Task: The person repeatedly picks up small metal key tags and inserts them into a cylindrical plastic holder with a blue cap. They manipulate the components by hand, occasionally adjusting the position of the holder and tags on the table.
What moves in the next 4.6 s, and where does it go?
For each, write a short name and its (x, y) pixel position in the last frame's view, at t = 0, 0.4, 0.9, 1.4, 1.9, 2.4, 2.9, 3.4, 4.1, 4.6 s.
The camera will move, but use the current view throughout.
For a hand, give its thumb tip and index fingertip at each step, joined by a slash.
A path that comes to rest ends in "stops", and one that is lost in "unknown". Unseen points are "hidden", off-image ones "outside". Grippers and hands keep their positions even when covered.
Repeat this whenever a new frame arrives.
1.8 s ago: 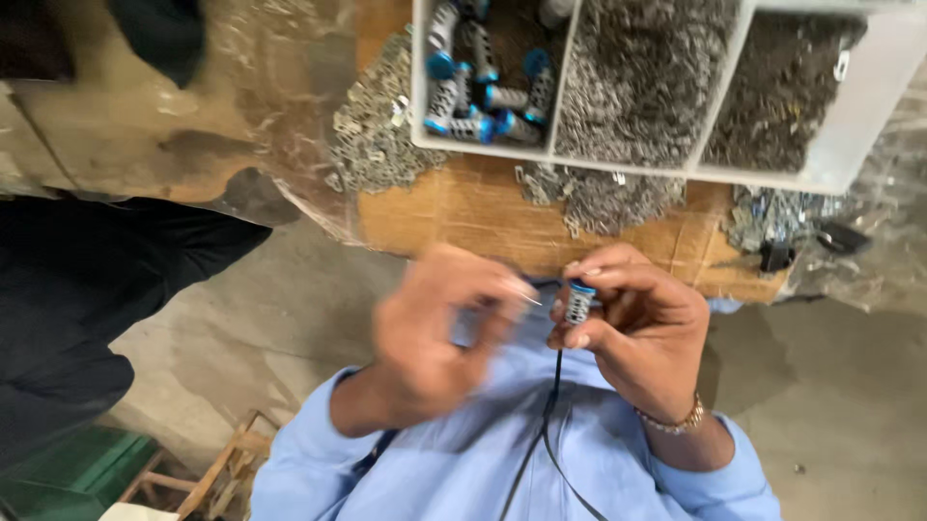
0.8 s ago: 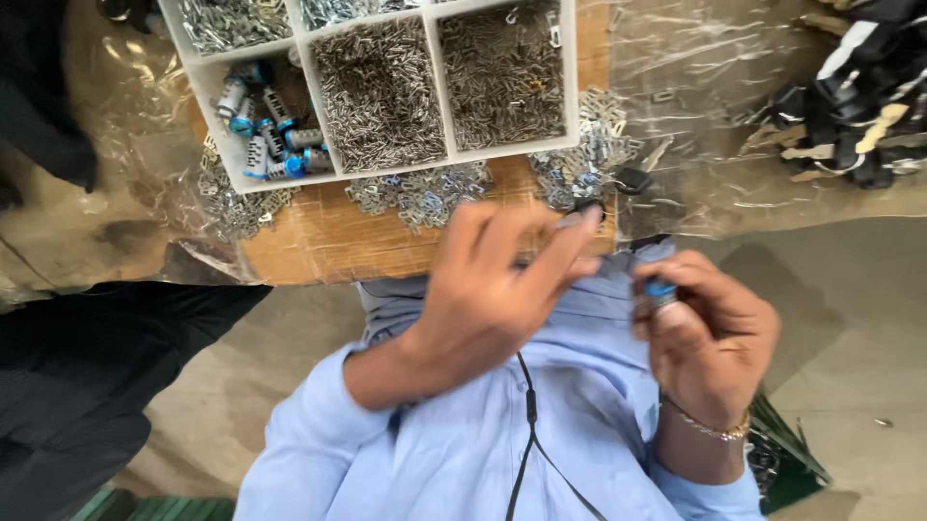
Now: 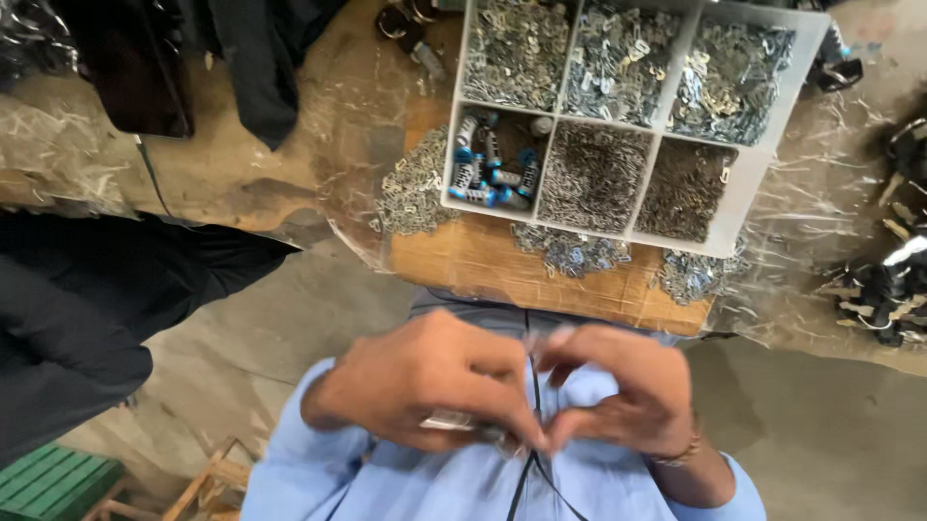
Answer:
blue-capped lock cylinder: hidden hidden hidden hidden (676, 180) (644, 205) (635, 205) (630, 213) (642, 203) (631, 213)
left hand: (549, 383)/(563, 366) (475, 156)/(481, 134) (481, 180)/(502, 145) (490, 171)/(518, 148) (585, 193)/(586, 173) (605, 202)/(614, 180) (617, 208)/(614, 191) (628, 213)/(619, 199) (605, 204)/(612, 188) (612, 217)/(607, 206)
right hand: (565, 394)/(581, 321) (613, 256)/(636, 231) (630, 223)/(644, 197) (623, 228)/(627, 196) (697, 199)/(698, 173) (625, 225)/(667, 184) (617, 226)/(658, 197) (613, 230)/(645, 216) (625, 224)/(663, 197) (616, 229)/(649, 211)

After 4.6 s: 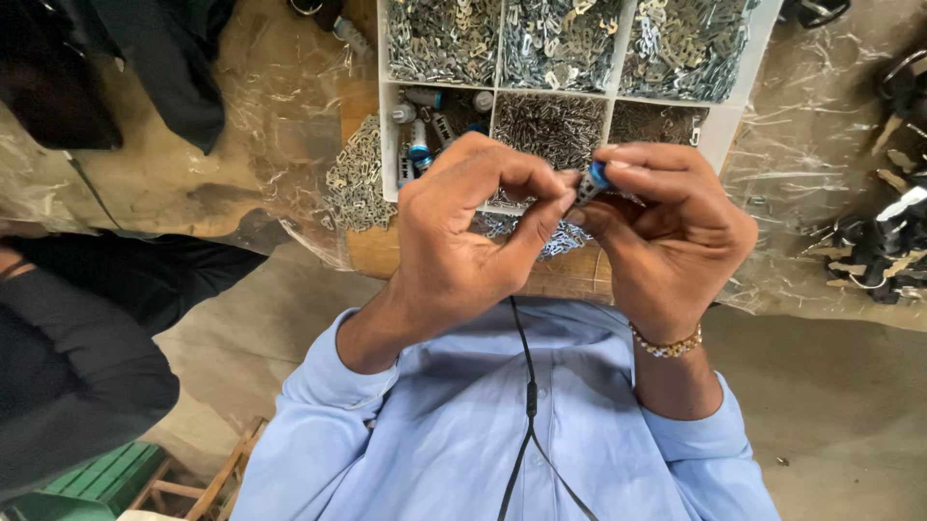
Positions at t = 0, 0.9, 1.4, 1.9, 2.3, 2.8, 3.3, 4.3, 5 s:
left hand: (562, 196)/(552, 185) (568, 190)/(532, 188) (577, 196)/(541, 173) (569, 184)/(559, 169) (570, 188)/(560, 175) (564, 188)/(558, 172) (567, 182)/(563, 162) (555, 180)/(541, 153) (566, 197)/(559, 184)
right hand: (577, 202)/(609, 181) (568, 204)/(603, 193) (575, 202)/(605, 184) (583, 186)/(617, 154) (581, 195)/(610, 169) (577, 204)/(610, 172) (583, 197)/(616, 173) (579, 191)/(611, 153) (579, 197)/(606, 182)

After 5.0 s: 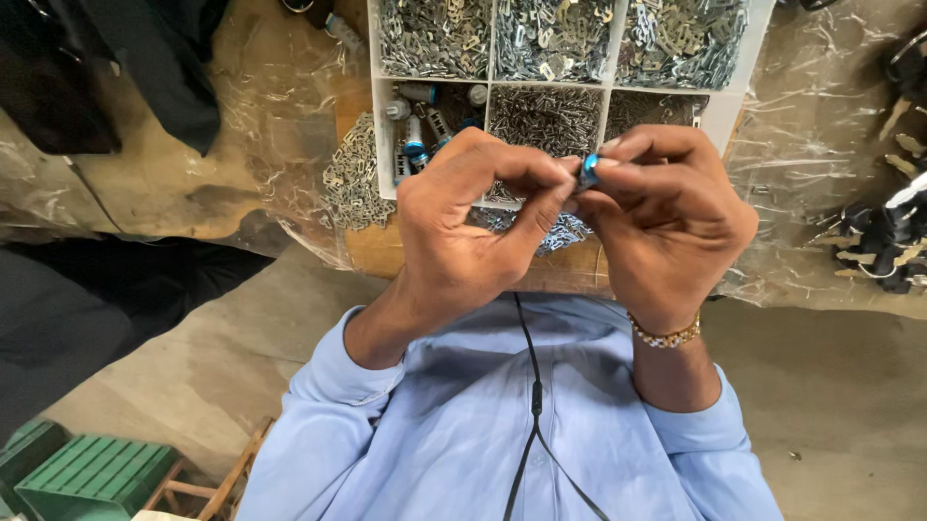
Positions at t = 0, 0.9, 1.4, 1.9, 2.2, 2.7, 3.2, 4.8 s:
blue-capped lock cylinder: (587, 172) (593, 165) (597, 155) (590, 166) (582, 171) (600, 151) (585, 169) (670, 334)
left hand: (564, 189)/(556, 176) (578, 177)/(563, 165) (550, 162)/(540, 151) (573, 176)/(562, 160) (562, 188)/(557, 166) (554, 168)/(542, 154) (566, 185)/(562, 165) unknown
right hand: (578, 189)/(605, 173) (578, 179)/(611, 168) (582, 169)/(620, 144) (582, 173)/(615, 163) (578, 184)/(601, 173) (582, 168)/(619, 140) (583, 179)/(608, 166) (654, 353)/(687, 329)

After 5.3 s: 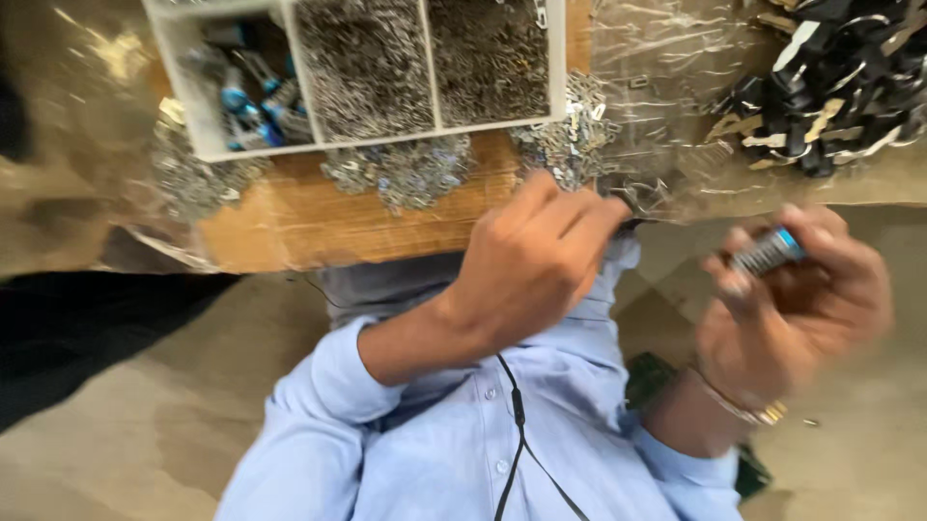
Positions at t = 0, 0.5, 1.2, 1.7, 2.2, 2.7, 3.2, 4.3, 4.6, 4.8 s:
blue-capped lock cylinder: (766, 253) (633, 251) (517, 292) (478, 281) (421, 328) (474, 263) (468, 276) (424, 282) (453, 296) (465, 287)
pair of black-headed keys on a ring: (633, 207) (607, 185) stops
left hand: (585, 249)/(602, 217) (434, 270)/(446, 238) (434, 260)/(434, 231) (400, 286)/(385, 276) (387, 315)/(376, 287) (323, 252)/(308, 231) (354, 278)/(344, 263) (346, 256)/(308, 221) (336, 252)/(306, 207) (335, 256)/(283, 205)
right hand: (709, 260)/(769, 237) (611, 272)/(650, 232) (509, 312)/(524, 270) (475, 302)/(487, 260) (429, 333)/(419, 290) (475, 295)/(482, 244) (468, 301)/(477, 250) (423, 310)/(421, 265) (458, 316)/(460, 272) (460, 309)/(463, 264)

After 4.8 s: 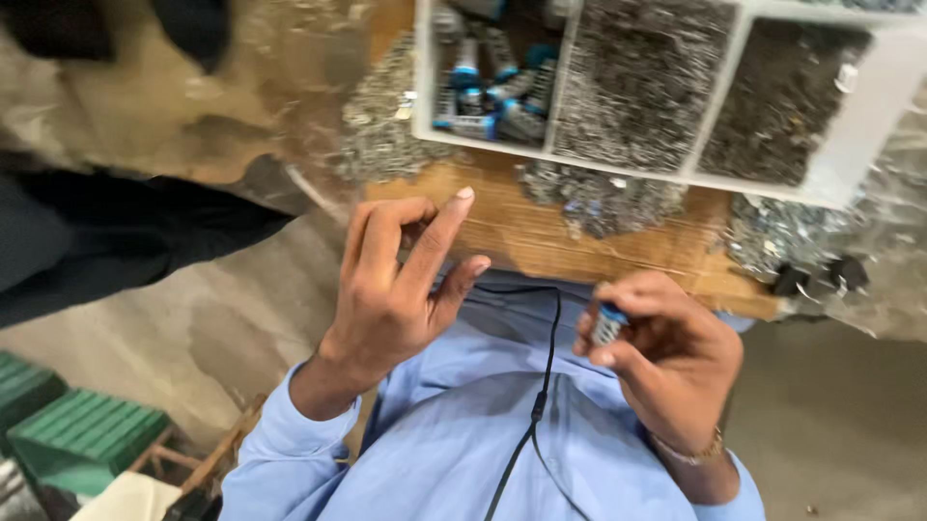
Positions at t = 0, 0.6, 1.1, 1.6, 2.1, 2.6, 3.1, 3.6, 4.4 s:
blue-capped lock cylinder: (608, 326) (613, 325) (647, 330) (623, 367) (679, 347) (567, 378) (618, 336) stops
left hand: (486, 256)/(456, 193) (478, 293)/(492, 274) (630, 337)/(649, 326) (612, 374)/(632, 365) (630, 314)/(654, 299) (594, 375)/(604, 345) (540, 274)/(580, 249) (517, 275)/(537, 257) (552, 309)/(560, 279)
right hand: (594, 344)/(615, 303) (600, 343)/(627, 303) (634, 349)/(665, 308) (613, 390)/(634, 348) (664, 373)/(698, 330) (581, 381)/(590, 344) (608, 361)/(633, 317) (603, 360)/(627, 314) (601, 375)/(617, 329)

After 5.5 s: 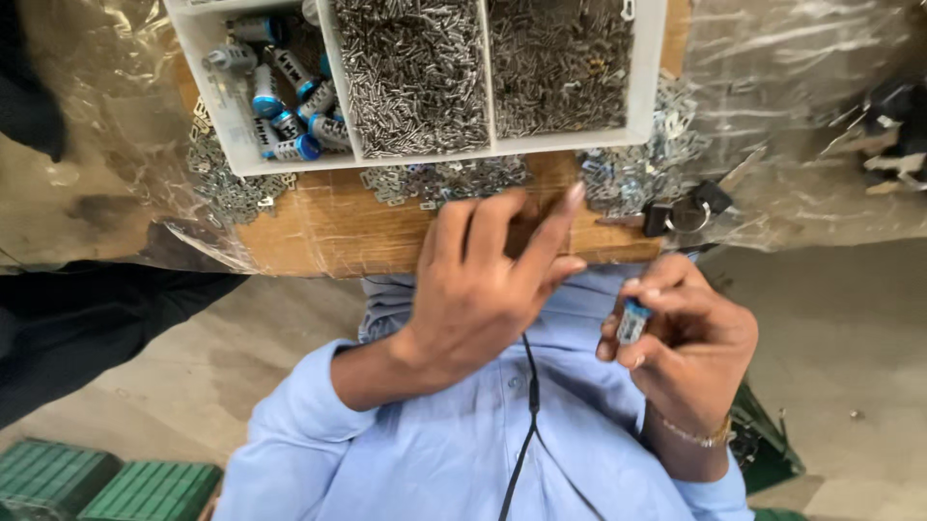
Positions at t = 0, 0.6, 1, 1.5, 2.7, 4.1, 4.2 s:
blue-capped lock cylinder: (632, 321) (548, 311) (769, 302) (439, 299) (349, 244) hidden hidden
pair of black-headed keys on a ring: (685, 210) (685, 210) (685, 210) (285, 396) (384, 298) hidden hidden
left hand: (563, 265)/(560, 213) (518, 338)/(533, 324) (650, 258)/(677, 216) (372, 365)/(337, 350) (350, 276)/(345, 262) unknown
right hand: (617, 345)/(638, 301) (535, 333)/(548, 288) (751, 297)/(780, 297) (451, 292)/(452, 281) (385, 254)/(346, 232) (493, 222)/(589, 24) (527, 106)/outside

